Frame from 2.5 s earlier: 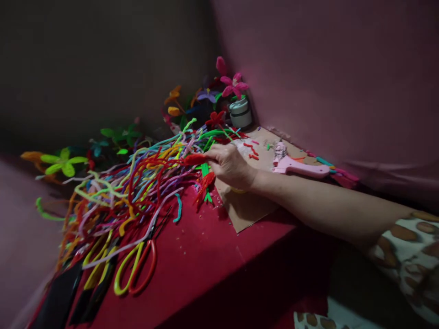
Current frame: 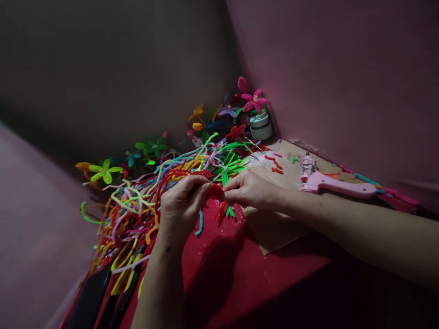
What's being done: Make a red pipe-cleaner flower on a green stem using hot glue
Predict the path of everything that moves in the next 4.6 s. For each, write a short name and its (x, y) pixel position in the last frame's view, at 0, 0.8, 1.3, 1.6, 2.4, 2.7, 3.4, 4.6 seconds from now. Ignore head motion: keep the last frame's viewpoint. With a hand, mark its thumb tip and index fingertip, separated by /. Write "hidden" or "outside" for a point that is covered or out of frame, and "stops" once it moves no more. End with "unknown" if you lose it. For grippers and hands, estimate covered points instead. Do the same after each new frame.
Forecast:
red pipe-cleaner petal: (216, 192) (219, 188) (219, 187) (219, 187) (217, 177) (214, 179) (215, 172) (228, 178)
left hand: (211, 186)/(212, 188) (211, 188)/(211, 189) (212, 187)/(211, 186) (214, 189)/(211, 187) (219, 184)/(219, 181) (218, 184)/(221, 183) (223, 184)/(221, 185) (233, 186)/(233, 189)
right hand: (227, 199)/(232, 207) (234, 191)/(234, 200) (233, 189)/(236, 199) (233, 189)/(235, 199) (225, 190)/(228, 197) (219, 192)/(223, 198) (225, 183)/(226, 181) (225, 170)/(220, 171)

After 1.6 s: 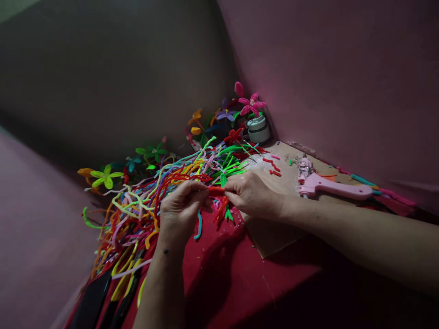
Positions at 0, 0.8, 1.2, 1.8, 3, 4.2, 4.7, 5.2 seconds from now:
red pipe-cleaner petal: (216, 191) (214, 181) (210, 183) (211, 176) (225, 182) (220, 180) (208, 176) (202, 175)
pink hot glue gun: (320, 184) (320, 184) (320, 184) (320, 184) (320, 184) (320, 184) (310, 181) (275, 165)
left hand: (210, 193)/(208, 191) (216, 188)/(216, 185) (215, 188)/(218, 187) (219, 188)/(218, 188) (230, 190)/(229, 193) (229, 192)/(228, 199) (221, 187)/(218, 191) (213, 184)/(213, 191)
right hand: (230, 192)/(232, 202) (221, 194)/(224, 200) (215, 197)/(220, 202) (222, 187)/(222, 185) (221, 174)/(217, 175) (218, 176)/(210, 170) (317, 183)/(303, 166) (281, 176)/(266, 157)

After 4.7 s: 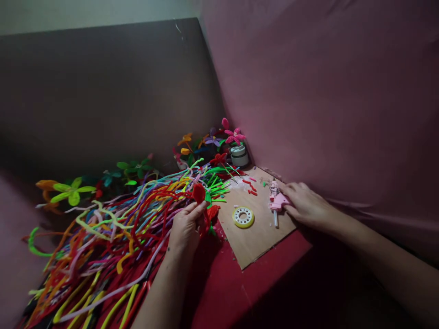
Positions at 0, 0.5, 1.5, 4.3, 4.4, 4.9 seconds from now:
red pipe-cleaner petal: (198, 193) (192, 192) (187, 198) stops
pink hot glue gun: (279, 199) (251, 185) (219, 190) (213, 194) stops
left hand: (209, 203)/(206, 207) (202, 200)/(201, 207) (197, 204)/(197, 211) (197, 205)/(194, 218) stops
right hand: (284, 201)/(274, 188) (257, 194)/(246, 179) (223, 204)/(218, 206) (216, 205)/(212, 208) stops

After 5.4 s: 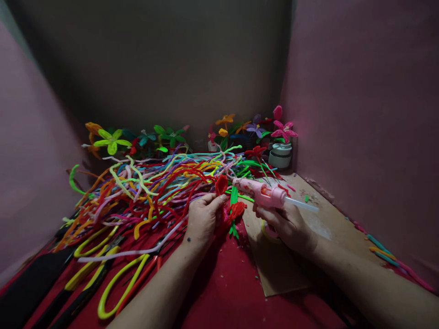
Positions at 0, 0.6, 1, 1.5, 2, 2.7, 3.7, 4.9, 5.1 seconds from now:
right hand: (256, 207)/(248, 208) (256, 207)/(253, 213) (256, 206)/(249, 209) (256, 208)/(246, 206) (256, 207)/(246, 205) (256, 208)/(244, 203) (257, 206)/(248, 211) (256, 207)/(243, 198) (256, 208)/(242, 190)

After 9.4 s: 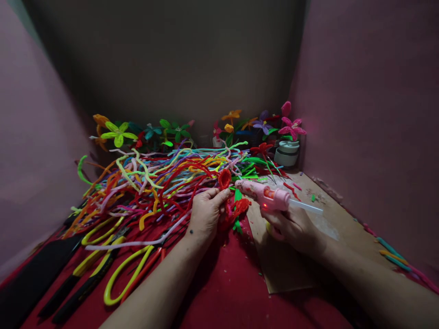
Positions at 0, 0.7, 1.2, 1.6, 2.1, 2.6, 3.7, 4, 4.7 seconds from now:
red pipe-cleaner petal: (224, 179) (224, 179) (225, 179) (225, 179) (225, 179) (224, 179) (232, 184) stops
pink hot glue gun: (270, 196) (268, 196) (268, 196) (269, 196) (268, 196) (272, 192) (278, 189) stops
left hand: (233, 190)/(231, 196) (234, 189)/(230, 199) (235, 190)/(230, 197) (235, 190)/(227, 201) (234, 191)/(227, 201) (234, 191)/(230, 199) (240, 195)/(231, 209) stops

